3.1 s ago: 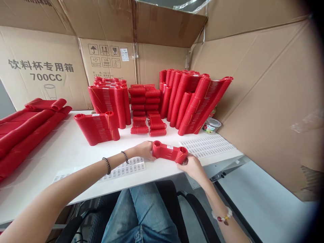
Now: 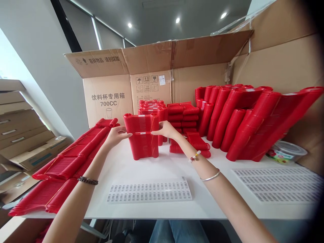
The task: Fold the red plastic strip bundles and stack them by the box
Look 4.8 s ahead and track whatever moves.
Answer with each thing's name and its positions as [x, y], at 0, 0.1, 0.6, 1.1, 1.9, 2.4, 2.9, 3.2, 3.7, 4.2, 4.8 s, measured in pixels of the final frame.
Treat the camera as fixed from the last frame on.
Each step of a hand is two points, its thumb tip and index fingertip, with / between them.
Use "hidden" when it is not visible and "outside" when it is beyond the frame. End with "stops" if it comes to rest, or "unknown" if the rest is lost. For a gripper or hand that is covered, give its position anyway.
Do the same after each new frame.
red strip bundle with white label: [142, 123] [141, 123] [141, 125] [142, 126] [141, 126] [142, 125] [142, 126] [141, 125] [141, 126] [141, 125] [150, 122]
stack of red strip bundles: [144, 146] [144, 146] [144, 146] [144, 146] [144, 146] [144, 146] [144, 146] [144, 146] [143, 146] [144, 146] [152, 141]
left hand: [134, 134]/[132, 130] [134, 134]/[132, 130] [134, 135]/[133, 130] [134, 135]/[133, 131] [134, 134]/[131, 128] [132, 125]/[128, 114] [132, 125]/[125, 113] [129, 122]/[127, 115] [136, 138]/[133, 135] [139, 147]/[134, 144] [145, 144]/[142, 139]
right hand: [150, 134]/[153, 130] [150, 133]/[153, 130] [151, 133]/[153, 131] [151, 135]/[152, 131] [151, 132]/[154, 125] [152, 121]/[150, 114] [150, 123]/[153, 113] [150, 124]/[150, 118] [152, 142]/[152, 135] [152, 148]/[153, 142] [158, 143]/[159, 138]

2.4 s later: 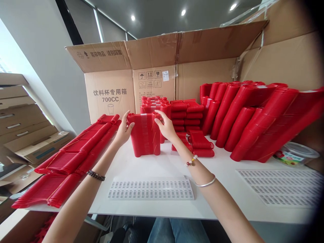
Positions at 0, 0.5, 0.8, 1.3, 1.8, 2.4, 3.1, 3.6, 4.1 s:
red strip bundle with white label: [144, 122] [144, 122] [143, 122] [143, 123] [143, 122] [152, 119] [158, 117] stops
stack of red strip bundles: [146, 143] [146, 143] [146, 143] [145, 143] [146, 143] [154, 139] [159, 136] stops
left hand: [134, 122]/[129, 110] [134, 122]/[127, 109] [131, 118]/[129, 111] [138, 135]/[135, 132] [140, 144]/[136, 141] [147, 141]/[143, 136] [152, 138]/[143, 131] [151, 138]/[143, 130] [151, 136]/[143, 127]
right hand: [155, 118]/[153, 111] [152, 120]/[155, 110] [152, 121]/[153, 114] [154, 139]/[154, 133] [154, 145]/[154, 140] [160, 141]/[161, 136] [166, 136]/[170, 127] stops

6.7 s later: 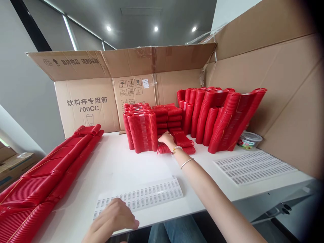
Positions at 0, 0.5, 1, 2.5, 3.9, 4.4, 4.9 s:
red strip bundle with white label: [165, 144] [166, 143] [168, 139] [135, 166] [103, 159] stops
red strip bundle: [183, 140] [183, 140] [183, 140] [183, 140] [183, 140] [183, 141] [181, 132]
right hand: [159, 141]/[168, 133] [160, 141]/[169, 132] [163, 133]/[173, 128] [179, 162]/[179, 157] [170, 136]/[180, 130] [171, 133]/[180, 129] [177, 132]/[189, 123]

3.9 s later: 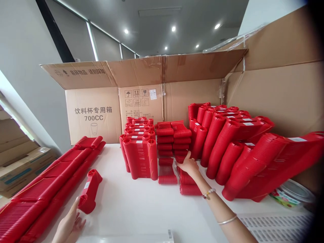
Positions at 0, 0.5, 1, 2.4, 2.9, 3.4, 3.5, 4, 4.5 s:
red strip bundle: [188, 177] [187, 176] [185, 169] [49, 217] [73, 210] [70, 208] stops
red strip bundle: [190, 190] [190, 190] [190, 190] [190, 190] [190, 190] [186, 178] [185, 178] [194, 203] [200, 219]
right hand: [174, 162]/[187, 154] [176, 158]/[187, 153] [181, 164]/[198, 153] unknown

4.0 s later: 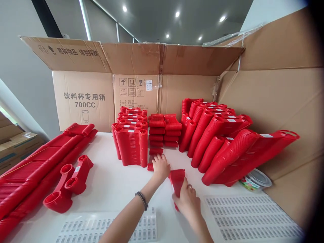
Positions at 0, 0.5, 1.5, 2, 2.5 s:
red strip bundle: [155, 161] [157, 160] [122, 191] [101, 189] [105, 179]
red strip bundle: [178, 187] [182, 200] [132, 190] [115, 184] [125, 185]
left hand: [168, 164]/[163, 157] [163, 165]/[161, 151] [112, 203]/[128, 179] [91, 202]/[103, 177] [120, 203]/[130, 176]
right hand: [178, 191]/[184, 177] [182, 201]/[186, 184] [139, 200]/[133, 169] [119, 198]/[113, 171] [114, 196]/[110, 173]

